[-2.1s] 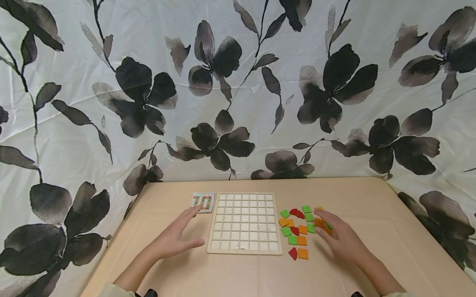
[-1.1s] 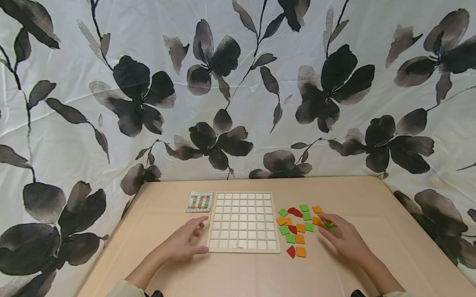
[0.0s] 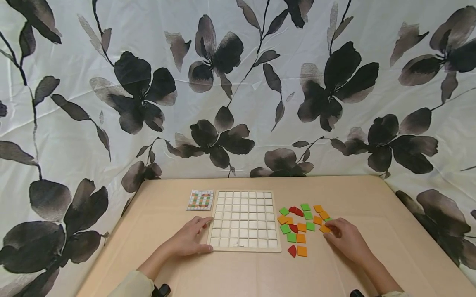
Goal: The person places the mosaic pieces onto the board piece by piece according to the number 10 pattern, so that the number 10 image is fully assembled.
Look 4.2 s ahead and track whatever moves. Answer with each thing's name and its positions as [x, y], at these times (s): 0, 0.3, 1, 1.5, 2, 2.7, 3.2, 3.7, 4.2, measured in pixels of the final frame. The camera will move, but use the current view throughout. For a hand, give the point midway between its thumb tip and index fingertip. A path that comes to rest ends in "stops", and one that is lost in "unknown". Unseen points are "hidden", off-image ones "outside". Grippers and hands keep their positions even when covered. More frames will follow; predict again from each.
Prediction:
orange square mosaic tile: [325, 229] [325, 229] [323, 228] [316, 226] [308, 223] [295, 221] [287, 219] [276, 215] [267, 214]
right hand: [324, 232] [325, 233] [324, 232] [317, 230] [308, 226] [295, 224] [286, 223] [275, 219] [266, 217]

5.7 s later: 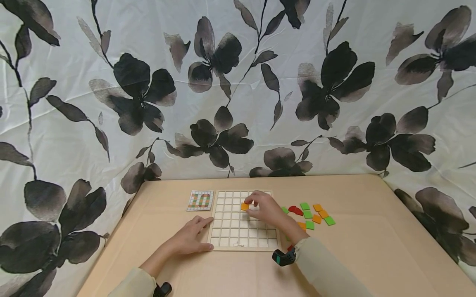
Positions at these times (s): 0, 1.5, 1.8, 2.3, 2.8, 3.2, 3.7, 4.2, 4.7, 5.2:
orange square mosaic tile: [245, 206] [227, 202] [224, 202] [225, 203] [223, 202] stops
right hand: [244, 209] [224, 205] [223, 204] [223, 204] [221, 203] [220, 202] [219, 202] [219, 201] [220, 202] [224, 201]

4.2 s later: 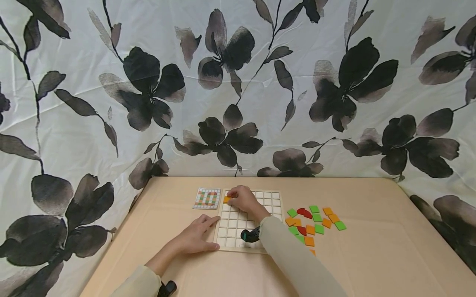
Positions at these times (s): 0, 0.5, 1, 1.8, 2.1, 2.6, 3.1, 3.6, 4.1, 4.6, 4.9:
right hand: [226, 201] [227, 201] [232, 201] [242, 204] [248, 206] [259, 208] [271, 211] [285, 217] [299, 221] [313, 227] [317, 229]

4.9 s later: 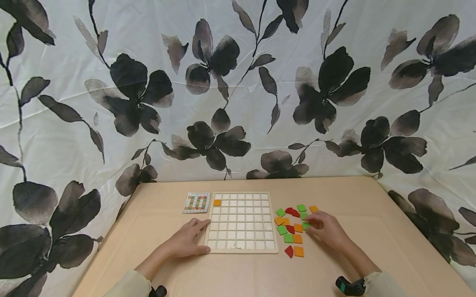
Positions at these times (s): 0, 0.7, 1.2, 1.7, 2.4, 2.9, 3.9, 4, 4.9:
green square mosaic tile: [306, 227] [306, 227] [307, 228] [306, 228] [298, 224] [291, 221] [278, 217] [277, 217] [265, 215]
right hand: [304, 227] [305, 230] [306, 231] [305, 230] [298, 228] [290, 225] [276, 220] [275, 220] [263, 218]

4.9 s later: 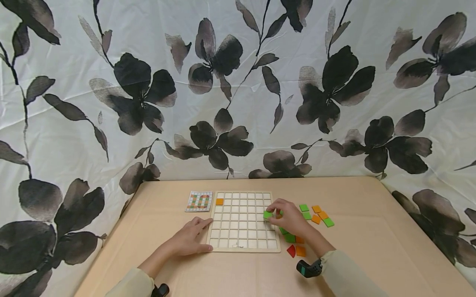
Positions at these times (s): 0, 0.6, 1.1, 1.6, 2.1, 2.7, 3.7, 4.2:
green square mosaic tile: [267, 214] [261, 215] [255, 213] [251, 211] [245, 209] [240, 206] [231, 206] [228, 205]
right hand: [266, 218] [259, 218] [253, 216] [249, 214] [243, 212] [237, 209] [228, 208] [226, 207]

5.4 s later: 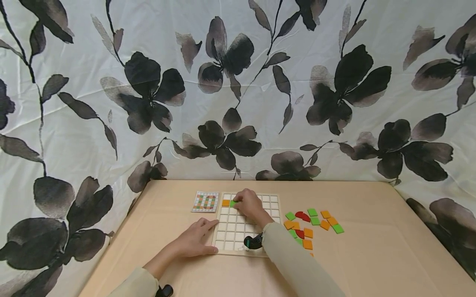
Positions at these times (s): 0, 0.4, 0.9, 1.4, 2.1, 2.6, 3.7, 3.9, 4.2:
right hand: [231, 205] [232, 203] [234, 203] [236, 203] [239, 205] [243, 207] [259, 209] [263, 210] [271, 211]

